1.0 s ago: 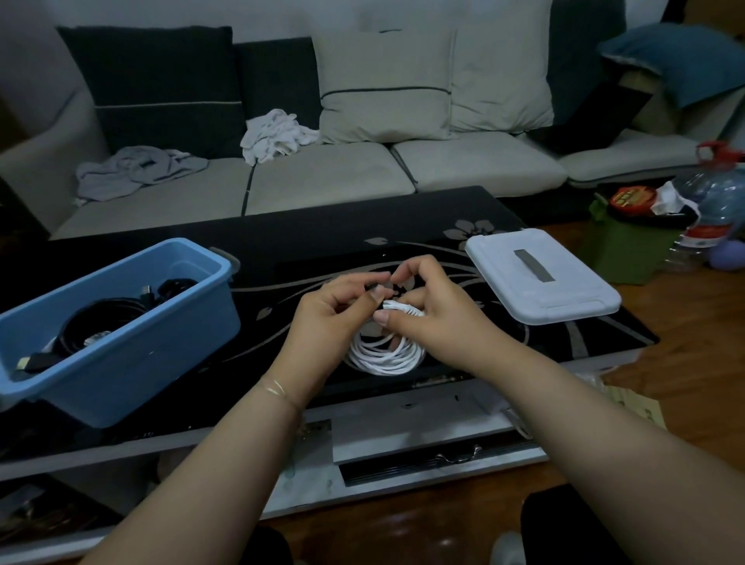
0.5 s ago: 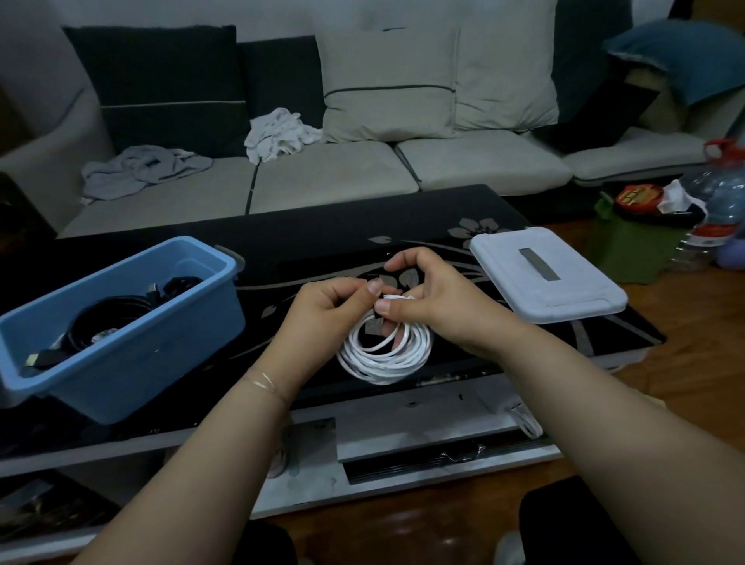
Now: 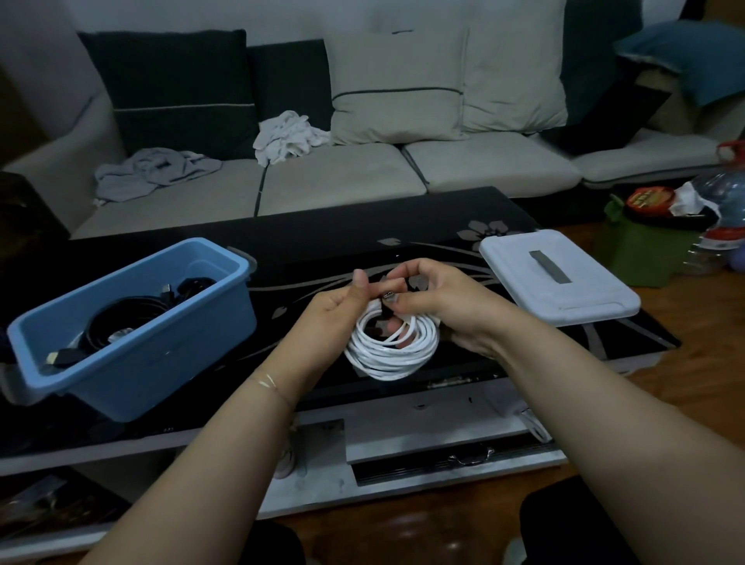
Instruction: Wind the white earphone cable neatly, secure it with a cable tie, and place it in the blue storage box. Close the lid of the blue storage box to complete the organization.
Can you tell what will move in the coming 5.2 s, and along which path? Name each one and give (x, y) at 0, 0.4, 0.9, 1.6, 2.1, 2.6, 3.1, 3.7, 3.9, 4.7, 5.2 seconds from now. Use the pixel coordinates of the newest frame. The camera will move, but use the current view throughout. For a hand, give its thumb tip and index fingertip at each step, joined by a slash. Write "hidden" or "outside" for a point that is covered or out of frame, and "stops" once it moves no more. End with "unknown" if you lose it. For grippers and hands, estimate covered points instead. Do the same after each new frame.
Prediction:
coiled white cable with black tie: (392, 341) (378, 343) (379, 348) (345, 364) (306, 308) (172, 239) (188, 275) (197, 271) (269, 249) stops
blue storage box: (140, 327) (140, 327) (140, 327) (140, 327) (140, 327) (140, 327) (140, 327) (140, 327) (138, 314) (216, 288) (217, 288)
white lid with grey handle: (555, 273) (555, 273) (555, 273) (555, 273) (555, 273) (555, 273) (555, 273) (555, 273) (555, 273) (552, 273) (507, 260)
left hand: (368, 272)/(404, 284) (375, 280)/(394, 291) (374, 293)/(378, 315) (350, 341)/(346, 340) (299, 291)/(301, 266) (169, 244)/(167, 229) (174, 254)/(159, 258) (200, 264)/(196, 259) (254, 274)/(230, 279) (334, 280)/(296, 286) (319, 266)/(302, 277)
right hand: (385, 305)/(384, 281) (383, 309)/(367, 285) (376, 297)/(369, 287) (341, 306)/(342, 285) (323, 265)/(326, 257) (333, 275)/(336, 281) (329, 296)/(336, 295) (336, 307)/(341, 309) (348, 305)/(353, 306) (491, 284)/(519, 278) (483, 276)/(488, 270)

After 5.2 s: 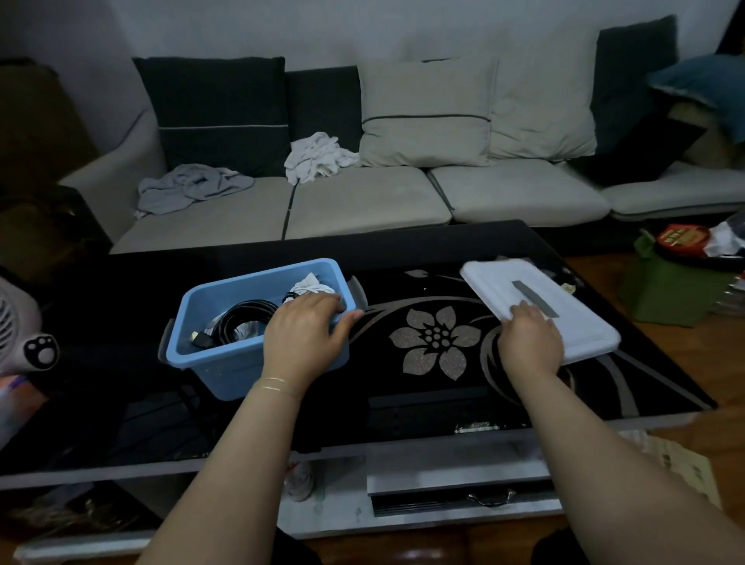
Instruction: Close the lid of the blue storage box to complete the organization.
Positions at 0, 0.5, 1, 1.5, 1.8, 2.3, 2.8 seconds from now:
blue storage box: (263, 327) (277, 348) (266, 347) (272, 345) (266, 344) stops
white lid with grey handle: (537, 305) (293, 299) (253, 304) stops
left hand: (356, 309)/(338, 315) (164, 293)/(183, 297) (185, 323)/(149, 326) (190, 316)/(163, 305) (259, 299)/(257, 305) (263, 305)/(268, 309) (262, 306)/(268, 306)
right hand: (512, 319)/(517, 313) (337, 335)/(320, 315) (290, 322)/(274, 307) (290, 329)/(281, 319) (284, 337)/(282, 297) (339, 294)/(335, 285) (342, 289)/(348, 277)

